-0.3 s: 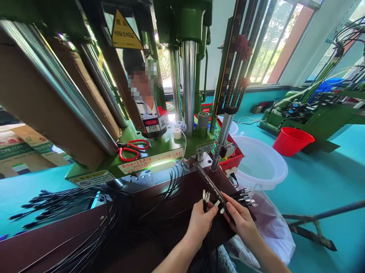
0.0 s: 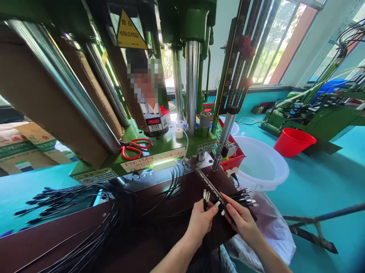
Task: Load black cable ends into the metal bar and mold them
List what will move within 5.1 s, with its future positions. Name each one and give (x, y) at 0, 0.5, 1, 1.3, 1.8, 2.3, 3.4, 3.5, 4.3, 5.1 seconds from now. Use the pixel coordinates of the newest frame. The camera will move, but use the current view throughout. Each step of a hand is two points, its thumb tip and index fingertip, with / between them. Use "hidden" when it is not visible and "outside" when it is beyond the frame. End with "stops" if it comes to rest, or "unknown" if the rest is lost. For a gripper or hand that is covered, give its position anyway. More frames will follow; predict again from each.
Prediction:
slotted metal bar: (213, 188) (215, 188) (211, 190) (212, 192) (212, 193) (211, 198) (211, 196) (211, 196) (209, 198) (218, 199)
bunch of black cables: (206, 202) (191, 195) (205, 200) (202, 200) (204, 204) (208, 211) (208, 212) (208, 211) (206, 211) (216, 210)
left hand: (221, 202)/(212, 209) (197, 189)/(199, 196) (215, 200)/(210, 208) (206, 196)/(208, 201) (206, 196)/(204, 201) (206, 197)/(203, 203) (199, 189)/(197, 200) (198, 189)/(196, 199) (192, 193)/(190, 207) (194, 213)/(193, 203)
right hand: (226, 205)/(219, 194) (227, 202)/(221, 194) (226, 207)/(219, 195) (225, 208)/(219, 196) (225, 207)/(220, 198) (224, 214)/(216, 200) (225, 212)/(219, 200) unknown

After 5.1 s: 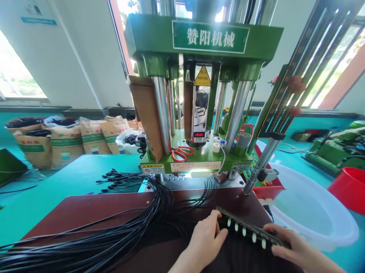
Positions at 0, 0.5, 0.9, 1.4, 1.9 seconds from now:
slotted metal bar: (250, 227) (211, 210) stops
bunch of black cables: (246, 240) (213, 219) (214, 219) stops
left hand: (224, 230)/(223, 219) (189, 204)/(191, 208) (186, 193)/(187, 187) (184, 194)/(187, 189) (185, 194)/(187, 190)
right hand: (270, 243)/(260, 228) (231, 209)/(222, 209) (225, 184)/(220, 179) (225, 188)/(219, 178) (225, 188)/(219, 179)

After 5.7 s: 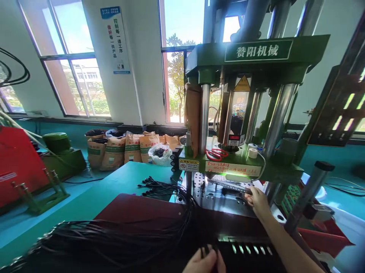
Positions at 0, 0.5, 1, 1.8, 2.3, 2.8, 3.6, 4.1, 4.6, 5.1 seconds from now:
slotted metal bar: (244, 240) (244, 240) (241, 241) (232, 190) hidden hidden hidden hidden hidden hidden
slotted metal bar: (233, 187) (239, 209) (231, 207) stops
bunch of black cables: (249, 253) (249, 253) (245, 257) (241, 211) (240, 208) (242, 208) (238, 205) (237, 210) stops
right hand: (248, 185)/(246, 188) (260, 220)/(258, 215) (281, 247)/(264, 243) (237, 182)/(237, 182) unknown

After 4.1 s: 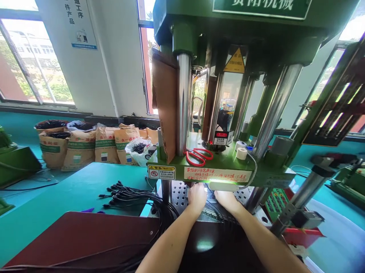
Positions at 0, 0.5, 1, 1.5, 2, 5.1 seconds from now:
bunch of black cables: (221, 212) (224, 215) (221, 213) (222, 210) (225, 212) (225, 229)
left hand: (201, 190)/(202, 188) (213, 190)/(210, 186) (208, 187)/(210, 187) (211, 192)/(209, 187) (207, 191)/(205, 184) unknown
right hand: (211, 186)/(211, 183) (211, 186)/(209, 185) (206, 186)/(206, 184) (212, 191)/(211, 191) unknown

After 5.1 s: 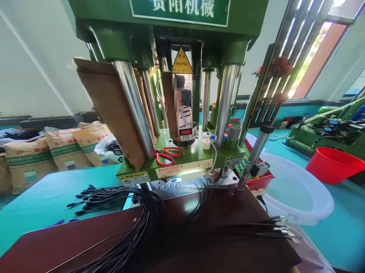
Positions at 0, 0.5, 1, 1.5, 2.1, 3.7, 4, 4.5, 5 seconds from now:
bunch of black cables: hidden hidden hidden (262, 221) (289, 207) (279, 234) (262, 240) (259, 241) (217, 219)

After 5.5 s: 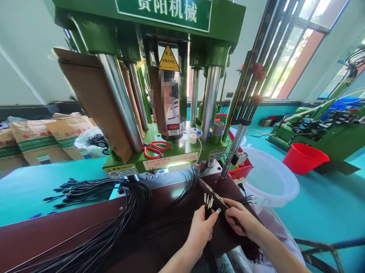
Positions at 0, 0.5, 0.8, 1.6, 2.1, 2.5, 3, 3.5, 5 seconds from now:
slotted metal bar: (217, 197) (219, 194) (225, 193) (216, 193) (215, 194) (216, 196) (216, 194) (214, 197) (211, 201)
bunch of black cables: (209, 208) (216, 207) (205, 200) (210, 206) (207, 204) (205, 204) (191, 198) (203, 206) (206, 211)
left hand: (220, 208)/(213, 214) (228, 212)/(222, 216) (216, 201)/(210, 207) (219, 209)/(216, 219) (214, 204)/(212, 210) (217, 204)/(212, 211) (200, 193)/(202, 202) (208, 198)/(206, 206) (201, 197)/(200, 208)
right hand: (226, 209)/(217, 200) (226, 205)/(219, 198) (232, 204)/(225, 196) (228, 210)/(222, 199) (227, 207)/(219, 201) (226, 208)/(218, 201) (227, 208)/(220, 200) (226, 210)/(218, 203) (224, 213)/(216, 205)

